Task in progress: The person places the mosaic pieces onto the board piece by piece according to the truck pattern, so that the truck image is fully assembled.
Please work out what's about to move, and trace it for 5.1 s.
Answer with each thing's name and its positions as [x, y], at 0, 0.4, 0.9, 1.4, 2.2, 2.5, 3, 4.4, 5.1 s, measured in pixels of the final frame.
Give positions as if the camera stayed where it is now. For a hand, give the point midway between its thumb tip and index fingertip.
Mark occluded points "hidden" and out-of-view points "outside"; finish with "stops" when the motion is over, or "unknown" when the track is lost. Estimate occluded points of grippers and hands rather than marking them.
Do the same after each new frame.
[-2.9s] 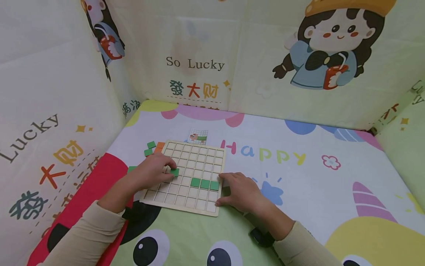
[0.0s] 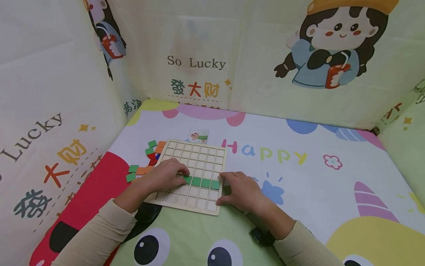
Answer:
left hand: [187, 182] [187, 182] [187, 183] [186, 183] [185, 180] [178, 171] [162, 165] [148, 158] [150, 159]

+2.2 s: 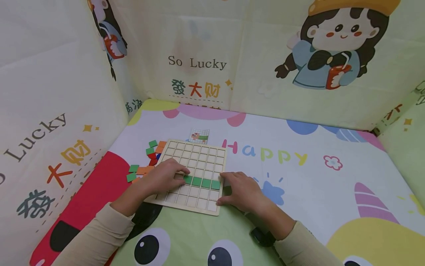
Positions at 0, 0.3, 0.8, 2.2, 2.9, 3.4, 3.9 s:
left hand: [186, 180] [179, 172] [163, 165] [150, 158] [152, 159] [152, 159] [149, 156]

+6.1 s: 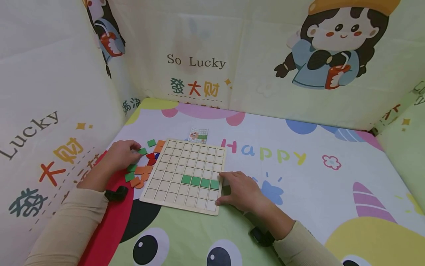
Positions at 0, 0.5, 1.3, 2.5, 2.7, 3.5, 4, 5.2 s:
green square mosaic tile: [143, 151] [145, 150] [166, 158] [197, 171] [201, 172] [213, 175] stops
left hand: [138, 154] [141, 152] [162, 161] [195, 173] [200, 174] [211, 176] [214, 176] [192, 161]

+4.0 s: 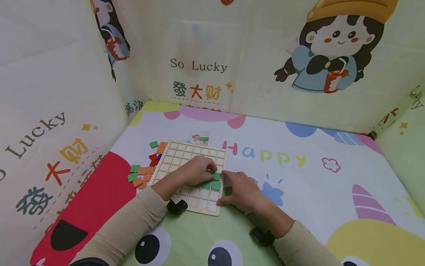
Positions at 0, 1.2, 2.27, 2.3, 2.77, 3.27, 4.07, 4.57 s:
green square mosaic tile: [154, 145] [154, 145] [154, 145] [154, 145] [154, 144] [154, 145] [153, 142] [165, 143]
left hand: [215, 177] [194, 161] [155, 146] [155, 146] [151, 144] [151, 145] [150, 143] [161, 146]

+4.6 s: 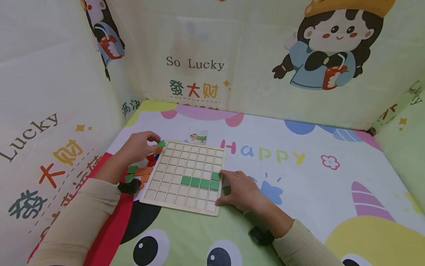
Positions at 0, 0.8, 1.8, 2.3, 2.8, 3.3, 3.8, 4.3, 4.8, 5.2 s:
green square mosaic tile: [161, 143] [186, 163] [201, 173] [204, 174] stops
left hand: [157, 146] [183, 165] [201, 174] [204, 175] [206, 175] [205, 174] [183, 163] [152, 157] [130, 163] [127, 168]

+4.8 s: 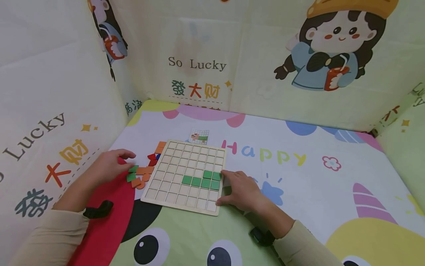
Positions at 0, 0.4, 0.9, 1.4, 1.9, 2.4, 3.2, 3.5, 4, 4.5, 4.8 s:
green square mosaic tile: [133, 169] [134, 169] [134, 168] [135, 166] [134, 162] [145, 160] [172, 166] [182, 168] [194, 172] stops
left hand: [132, 163] [128, 167] [129, 169] [129, 168] [129, 163] [141, 163] [168, 168] [179, 169] [192, 173] stops

